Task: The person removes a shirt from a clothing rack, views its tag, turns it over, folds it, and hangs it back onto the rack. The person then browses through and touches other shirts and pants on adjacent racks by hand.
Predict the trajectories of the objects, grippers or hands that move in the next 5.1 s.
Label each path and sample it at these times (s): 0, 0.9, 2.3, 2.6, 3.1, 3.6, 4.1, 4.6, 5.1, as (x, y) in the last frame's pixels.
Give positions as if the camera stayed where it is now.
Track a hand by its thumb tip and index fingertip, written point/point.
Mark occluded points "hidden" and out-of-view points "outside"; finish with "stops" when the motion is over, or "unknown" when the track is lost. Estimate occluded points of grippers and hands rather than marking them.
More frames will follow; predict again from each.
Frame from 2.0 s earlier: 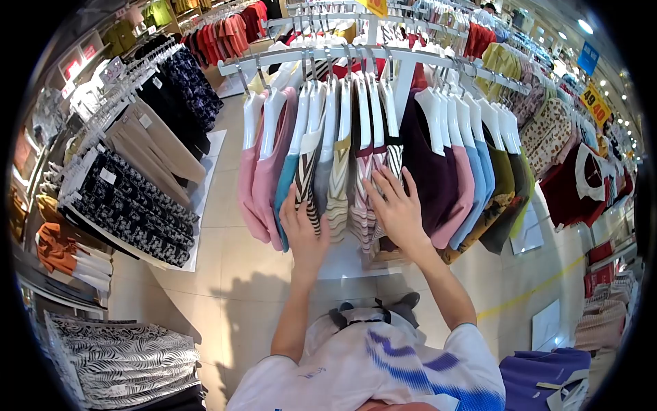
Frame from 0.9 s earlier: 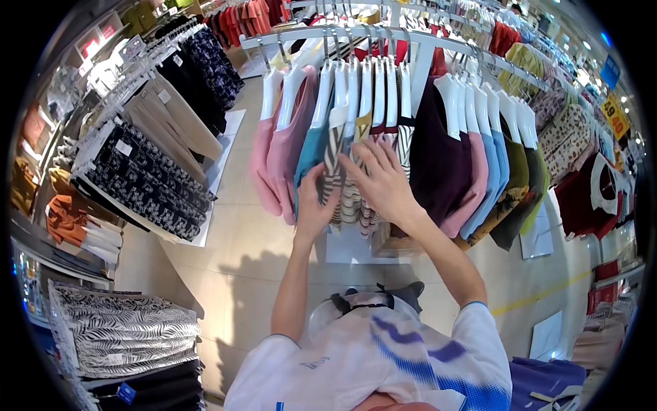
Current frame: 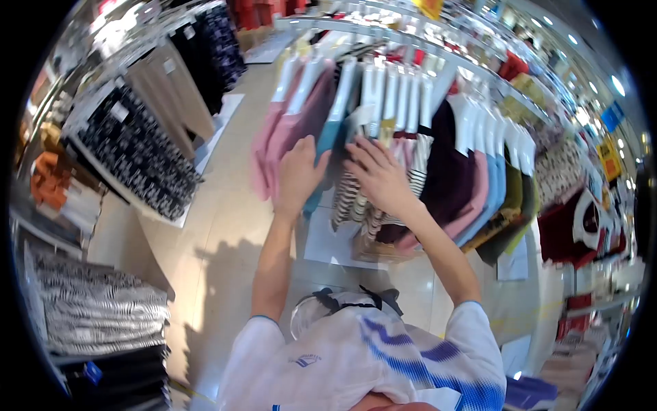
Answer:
teal shirt: (326, 149) (319, 146) (328, 165) (329, 168) (350, 176) (339, 178) (332, 186) (328, 187) (306, 190)
brown and white chevron shirt: (350, 180) (362, 202) hidden hidden (378, 217) (348, 162) (348, 162) hidden hidden
left hand: (328, 152)/(311, 141) (357, 183)/(344, 165) (389, 228)/(388, 216) (387, 230)/(388, 217) (361, 231)/(359, 227) (338, 182)/(339, 180) (321, 151)/(325, 150) (300, 242)/(303, 233) (278, 265)/(282, 261)
right hand: (365, 179)/(353, 163) (353, 169)/(343, 151) (365, 176)/(345, 147) (366, 178)/(345, 150) (371, 183)/(359, 152) (328, 265)/(339, 245) (338, 262)/(342, 255) (333, 259)/(324, 257) (286, 264)/(294, 255)

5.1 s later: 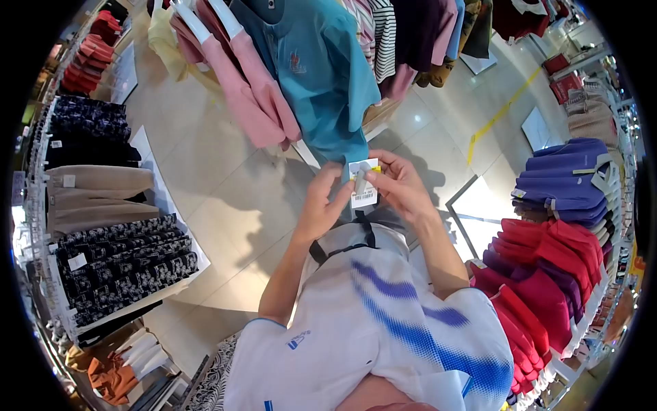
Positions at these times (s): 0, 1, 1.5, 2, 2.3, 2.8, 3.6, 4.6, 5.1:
teal shirt: (320, 82) (318, 76) (319, 68) (308, 61) (306, 61) (311, 58) (329, 58) (322, 88) (287, 90)
left hand: (353, 183)/(352, 176) (362, 171)/(359, 170) (386, 126)/(378, 137) (394, 175)/(382, 149) (376, 167)/(369, 153) (340, 119)/(332, 117) (328, 97)/(334, 100) (326, 181)/(326, 177) (349, 196)/(343, 191)
right hand: (368, 172)/(361, 157) (385, 126)/(368, 135) (391, 186)/(389, 154) (399, 140)/(392, 143) (399, 125)/(387, 137) (409, 122)/(399, 124) (416, 111)/(405, 116) (391, 188)/(388, 182) (416, 206)/(418, 200)

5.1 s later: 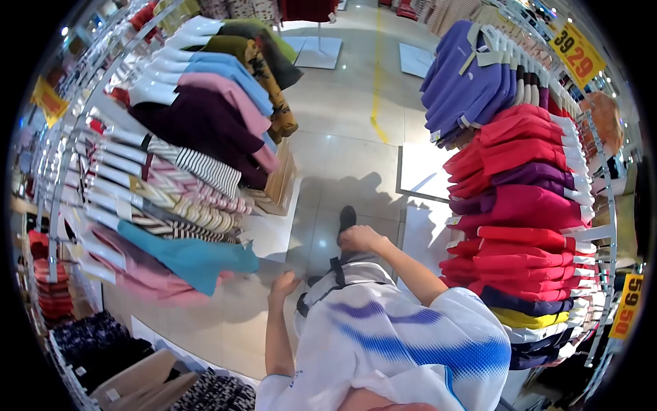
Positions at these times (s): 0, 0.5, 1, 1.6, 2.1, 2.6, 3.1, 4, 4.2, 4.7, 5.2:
navy polo shirt: (539, 359) (539, 359) (539, 359) (539, 359) (539, 359) (539, 359) (523, 349) (515, 340) (510, 336) (509, 329) (516, 320)
left hand: (299, 278)/(293, 277) (331, 227)/(321, 226) (375, 178)/(364, 175) (401, 215)/(395, 206) (401, 272)/(400, 261) (412, 294)/(411, 282) (422, 324)/(423, 313) (482, 366)/(479, 369) (480, 370)/(476, 372) (475, 375)/(474, 375) (449, 372)/(447, 366)
right hand: (346, 249)/(345, 242) (371, 212)/(372, 208) (405, 186)/(407, 184) (420, 248)/(423, 249) (445, 313)/(446, 313) (471, 353)/(474, 378) (475, 351)/(472, 352) (473, 371)/(476, 365) (472, 364)/(474, 353) (465, 374)/(463, 370) (422, 393)/(420, 390)

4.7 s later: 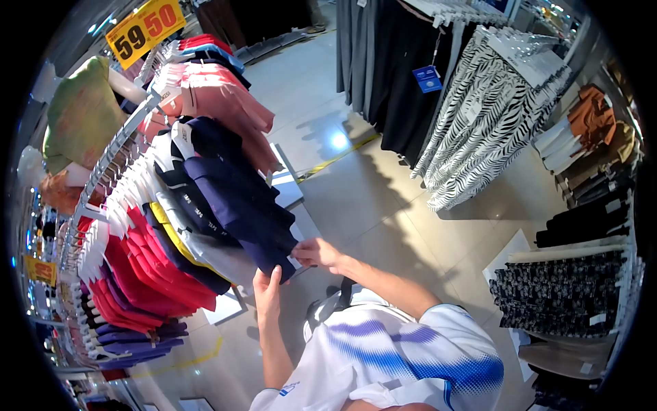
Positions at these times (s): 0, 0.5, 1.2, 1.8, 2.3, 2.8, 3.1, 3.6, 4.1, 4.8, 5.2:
navy polo shirt: (238, 200) (231, 186) (231, 186) (231, 186) hidden hidden hidden hidden hidden hidden hidden
light gray pants: hidden (443, 78) (443, 78) (443, 78) (444, 74) (434, 65) (427, 67) (421, 82) (423, 78) (424, 66) (431, 58)
left hand: (278, 266)/(280, 262) (307, 267)/(304, 273) (385, 180)/(381, 186) (431, 124)/(426, 128) (423, 67)/(419, 71) (452, 16)/(453, 9) (461, 30)/(462, 22) (455, 26)/(457, 18) (461, 26)/(460, 18) stops
right hand: (295, 252)/(294, 256) (357, 249)/(355, 253) (418, 165)/(414, 167) (452, 89)/(451, 83) (458, 42)/(465, 38) (446, 42)/(449, 41) (448, 42)/(450, 38) (449, 38)/(451, 36) (449, 40)/(450, 34) (448, 40)/(450, 33) (469, 30)/(477, 28)

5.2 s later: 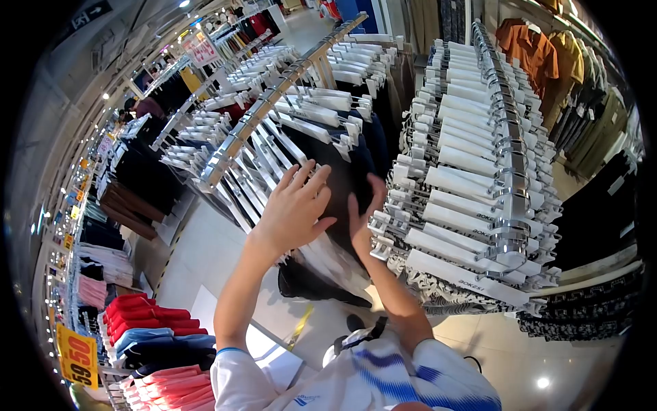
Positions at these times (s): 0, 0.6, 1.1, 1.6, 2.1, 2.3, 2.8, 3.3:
light gray pants: (326, 259) (323, 265) (324, 262) (325, 262) (327, 262) (327, 260) (331, 259) (373, 289)
black pants: (341, 195) (344, 216) (345, 223) (355, 214) (353, 225) (346, 227) (354, 229) (354, 229)
right hand: (353, 196)/(366, 178) (354, 179)/(357, 179) (354, 200)/(355, 192) (360, 190)/(364, 181) (357, 198)/(362, 190) (356, 223)/(367, 212) (472, 320)/(486, 321) (475, 318)/(476, 322)

